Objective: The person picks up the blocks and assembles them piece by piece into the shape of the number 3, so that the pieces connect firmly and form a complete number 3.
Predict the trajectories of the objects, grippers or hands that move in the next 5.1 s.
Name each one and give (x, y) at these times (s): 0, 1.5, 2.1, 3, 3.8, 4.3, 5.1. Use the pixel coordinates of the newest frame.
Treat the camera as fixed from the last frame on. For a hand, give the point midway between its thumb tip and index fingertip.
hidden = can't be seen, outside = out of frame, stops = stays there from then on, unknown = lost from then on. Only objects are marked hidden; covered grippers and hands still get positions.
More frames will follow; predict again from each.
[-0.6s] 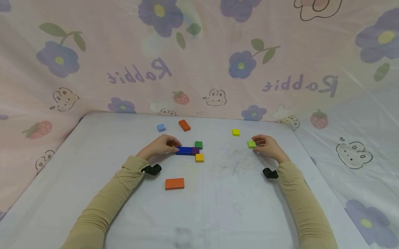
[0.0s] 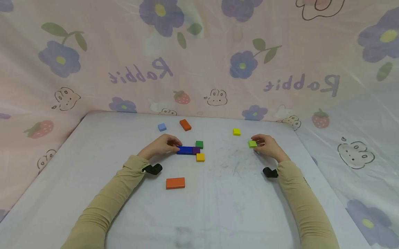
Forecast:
lime green square block: (252, 144) (244, 146) (234, 149) (219, 158) (207, 166) (203, 168) (201, 168)
right hand: (256, 144) (247, 146) (236, 150) (220, 159) (208, 167) (203, 170) (201, 170)

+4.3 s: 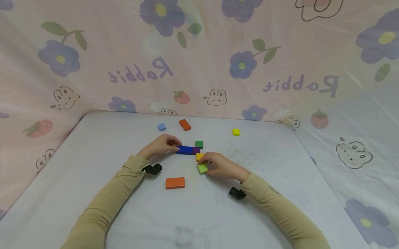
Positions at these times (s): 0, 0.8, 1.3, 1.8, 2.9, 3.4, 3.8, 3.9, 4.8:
right hand: (203, 169) (201, 170) (201, 168) (201, 167) (201, 166) (201, 163) (195, 161) (191, 162) (176, 175)

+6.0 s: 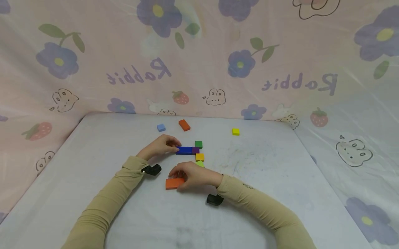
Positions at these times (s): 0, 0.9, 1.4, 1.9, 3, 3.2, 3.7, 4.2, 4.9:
orange rectangular block: (175, 183) (177, 180) (184, 173) (186, 171) stops
right hand: (175, 185) (177, 182) (184, 174) (187, 172) (187, 172) (187, 173) (188, 173) (189, 172) (193, 172)

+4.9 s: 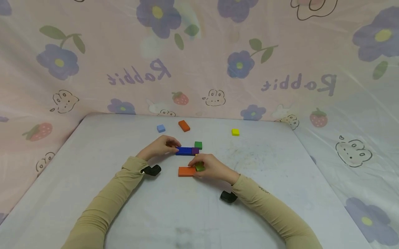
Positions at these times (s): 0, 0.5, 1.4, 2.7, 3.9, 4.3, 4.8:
green square block: hidden hidden (133, 177) (133, 177) (138, 173) (145, 168) (158, 167)
left hand: (180, 149) (180, 148) (152, 148) (132, 177) (138, 175) (145, 170) (158, 169)

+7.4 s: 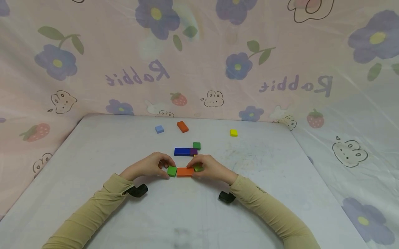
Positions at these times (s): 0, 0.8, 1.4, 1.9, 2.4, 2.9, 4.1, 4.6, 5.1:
right hand: (191, 173) (191, 173) (191, 173) (192, 166) (209, 135) (225, 125) (237, 132) stops

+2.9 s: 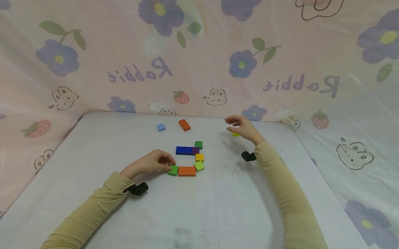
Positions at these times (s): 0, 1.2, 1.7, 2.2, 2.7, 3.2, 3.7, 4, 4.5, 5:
yellow square block: (236, 134) (236, 131) (236, 132) (235, 132) (225, 130) (214, 129) (205, 130) (202, 131) (199, 133) (199, 135)
right hand: (228, 125) (239, 131) (238, 132) (237, 133) (228, 130) (216, 129) (207, 131) (204, 131) (200, 134) (198, 136)

